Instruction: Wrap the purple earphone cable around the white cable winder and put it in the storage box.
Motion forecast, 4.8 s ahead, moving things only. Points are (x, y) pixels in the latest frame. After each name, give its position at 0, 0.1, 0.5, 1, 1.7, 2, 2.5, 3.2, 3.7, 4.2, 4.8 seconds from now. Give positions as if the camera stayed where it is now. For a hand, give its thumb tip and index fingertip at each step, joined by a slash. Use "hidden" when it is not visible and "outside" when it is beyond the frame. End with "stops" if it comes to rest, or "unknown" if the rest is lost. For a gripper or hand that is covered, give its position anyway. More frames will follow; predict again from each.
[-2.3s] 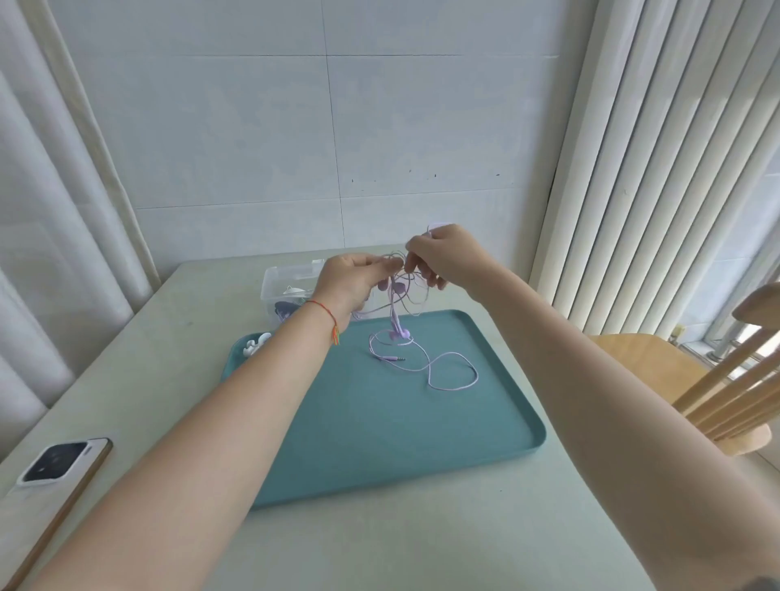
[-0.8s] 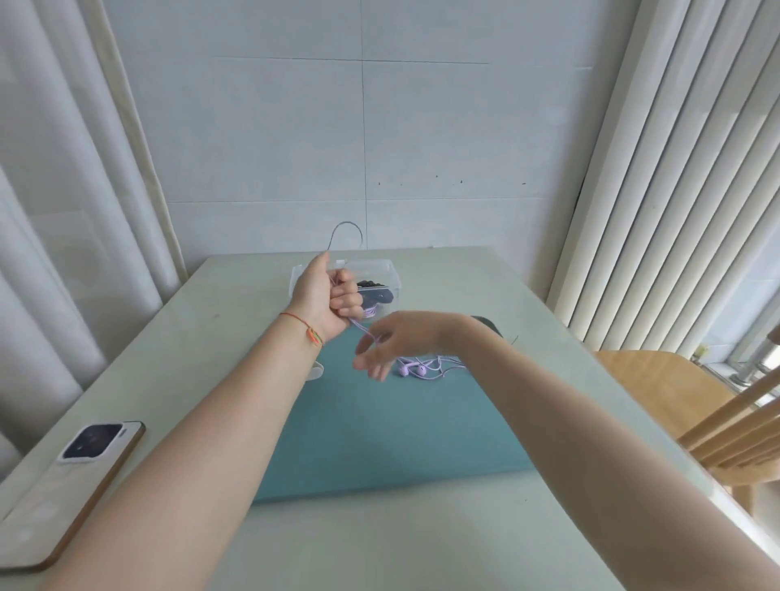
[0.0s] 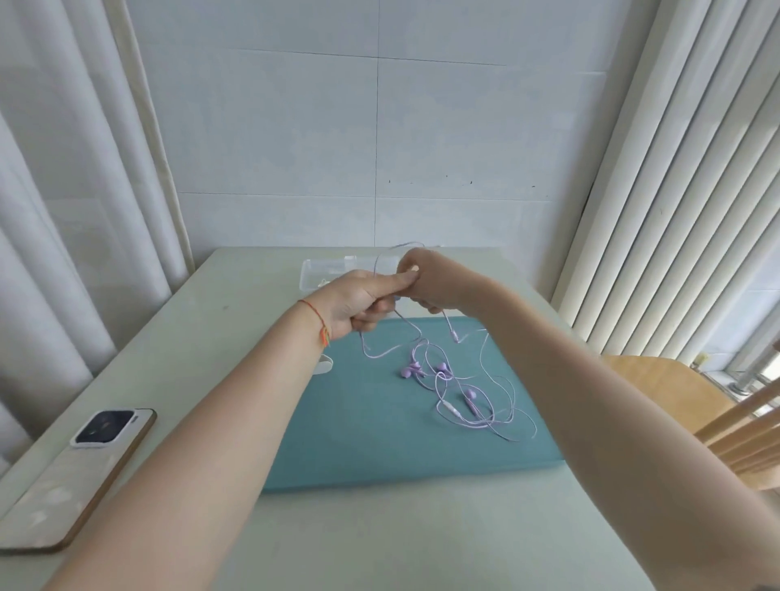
purple earphones: (412, 324) (403, 320) (393, 290) (397, 323) (397, 305) (398, 301) (401, 286) (419, 284) (416, 327) (385, 307) (387, 301)
left hand: (418, 276)/(394, 295) (417, 292)/(398, 305) (333, 296)/(327, 302) (396, 281)/(394, 304) (361, 285)/(360, 287) (341, 285)/(337, 291) (357, 283)/(357, 289) (402, 285)/(399, 288) (382, 312)/(378, 312) (387, 289)/(396, 313) (387, 283)/(400, 316)
right hand: (398, 288)/(403, 286) (400, 293)/(403, 283) (431, 301)/(430, 308) (398, 292)/(399, 316) (429, 317)/(423, 313) (448, 302)/(448, 311) (491, 288)/(479, 289) (456, 281)/(449, 289) (502, 310)/(499, 312) (418, 306)/(398, 292) (397, 287)/(391, 297)

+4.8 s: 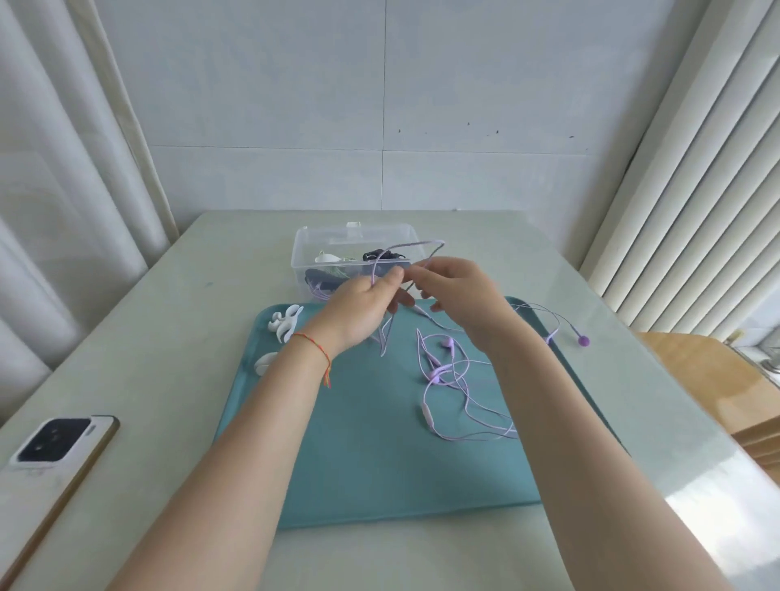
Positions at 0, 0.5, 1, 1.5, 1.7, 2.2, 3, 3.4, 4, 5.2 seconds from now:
purple earphones: (396, 286) (415, 293) (418, 301) (414, 283) (408, 281) (374, 288) (386, 304) (403, 289) (397, 284) (383, 280)
left hand: (396, 264)/(413, 305) (367, 271)/(373, 291) (337, 229)/(357, 280) (389, 277)/(395, 296) (382, 261)/(390, 285) (361, 242)/(389, 229) (389, 277)/(404, 288) (399, 273)/(400, 299) (394, 260)/(406, 269) (384, 260)/(406, 261)
right hand: (409, 269)/(402, 283) (498, 242)/(473, 258) (456, 255)/(422, 278) (469, 260)/(443, 251) (456, 270)/(437, 276) (396, 315)/(377, 321) (389, 295)/(412, 299) (413, 268)/(423, 273) (432, 259)/(428, 251) (386, 293)/(384, 291)

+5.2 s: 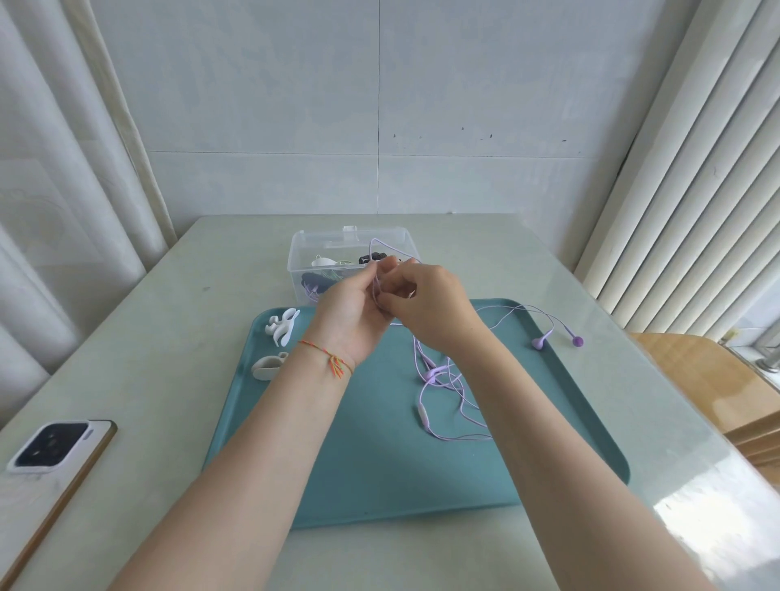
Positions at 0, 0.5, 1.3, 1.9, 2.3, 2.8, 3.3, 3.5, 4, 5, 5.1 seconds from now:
purple earphones: (378, 283) (375, 274) (390, 298) (393, 291) (408, 305) (403, 297) (401, 302) (393, 287) (381, 287) (402, 317) (401, 314)
left hand: (379, 263)/(401, 263) (368, 258)/(392, 254) (373, 258)/(362, 276) (389, 270)/(374, 291) (402, 284)/(389, 309) (400, 298)/(399, 313) (404, 280)/(418, 275) (386, 257)/(400, 245) (380, 270)/(394, 258) (412, 288)/(426, 294) (410, 293)/(427, 302)
right hand: (381, 295)/(379, 293) (382, 281)/(381, 290) (393, 286)/(391, 291) (399, 286)/(394, 297) (415, 279)/(393, 283) (416, 270)/(412, 274) (424, 271)/(418, 278) (414, 289)/(413, 309) (397, 304)/(399, 320) (425, 258)/(415, 271) (428, 257)/(418, 270)

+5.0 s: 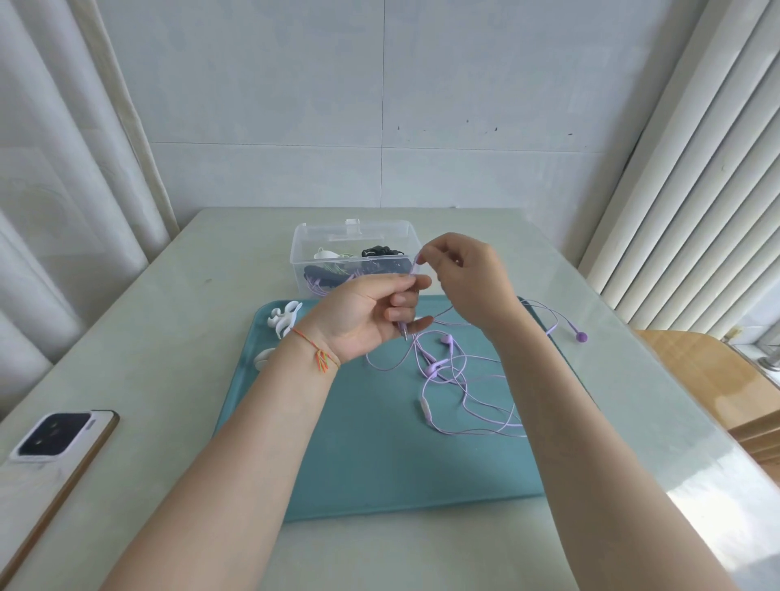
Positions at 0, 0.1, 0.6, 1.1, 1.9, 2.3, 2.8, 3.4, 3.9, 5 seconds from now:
purple earphones: (406, 311) (404, 307) (399, 311) (377, 273) (400, 306) (408, 301) (386, 277) (407, 285) (403, 293) (408, 288)
left hand: (416, 281)/(430, 287) (414, 286)/(431, 295) (412, 284)/(433, 293) (360, 241)/(373, 230) (406, 286)/(420, 295) (413, 272)/(421, 284) (369, 243)/(388, 238) (406, 270)/(418, 290) (398, 264)/(406, 284) (410, 269)/(427, 296)
right hand: (430, 251)/(419, 265) (432, 250)/(422, 263) (432, 256)/(424, 269) (402, 305)/(387, 314) (411, 280)/(417, 293) (422, 266)/(415, 276) (404, 306)/(393, 322) (417, 287)/(414, 297) (418, 264)/(413, 279) (425, 256)/(421, 266)

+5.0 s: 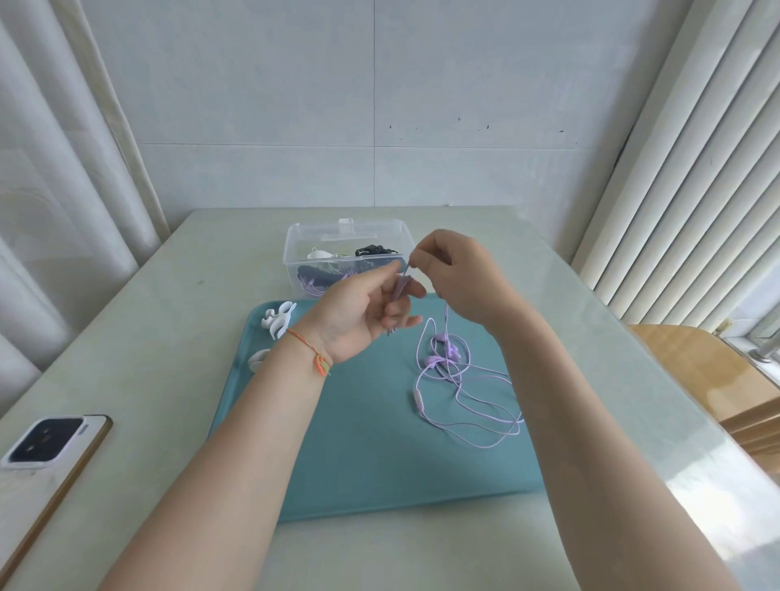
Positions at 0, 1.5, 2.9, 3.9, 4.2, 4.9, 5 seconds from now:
purple earphones: (401, 286) (398, 307) (348, 335) (344, 319) (341, 302) (351, 306) (349, 306)
white cable winder: (278, 319) (278, 319) (278, 319) (301, 306) (324, 274) (325, 305) (322, 308)
left hand: (403, 268)/(420, 294) (397, 289)/(404, 311) (331, 292)/(346, 310) (301, 309)/(288, 323) (317, 285)/(305, 279) (312, 288)/(346, 293) (320, 270)/(344, 296)
right hand: (417, 254)/(414, 265) (408, 278)/(395, 284) (352, 313)/(354, 313) (349, 298)/(349, 298) (347, 282)/(351, 284) stops

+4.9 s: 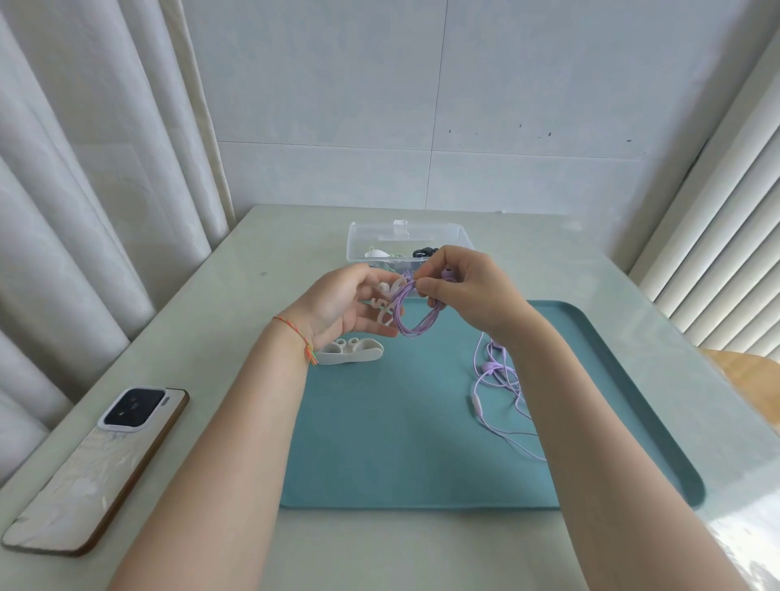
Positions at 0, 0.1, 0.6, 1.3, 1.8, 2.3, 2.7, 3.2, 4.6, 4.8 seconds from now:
purple earphones: (417, 305) (415, 305) (418, 298) (415, 318) (414, 316) (414, 303) (415, 307) (410, 292) (401, 258) (398, 252)
white cable winder: (386, 302) (384, 305) (388, 311) (389, 314) (398, 292) (404, 291) (406, 296) (402, 290) (396, 255) (393, 247)
left hand: (379, 285)/(410, 292) (388, 268)/(410, 295) (404, 282)/(410, 295) (425, 291)/(412, 296) (433, 307)/(417, 289) (412, 266)/(382, 266) (413, 269)/(403, 281) (391, 265)/(383, 279) (364, 241)/(360, 260) (363, 235)/(358, 257)
right hand: (422, 286)/(422, 282) (419, 286)/(419, 283) (419, 277)/(414, 276) (414, 298)/(414, 297) (410, 293)/(408, 292) (416, 283)/(415, 284) (415, 290)/(416, 286) (414, 299)/(417, 262) (420, 259)/(417, 267) (416, 252)/(411, 263)

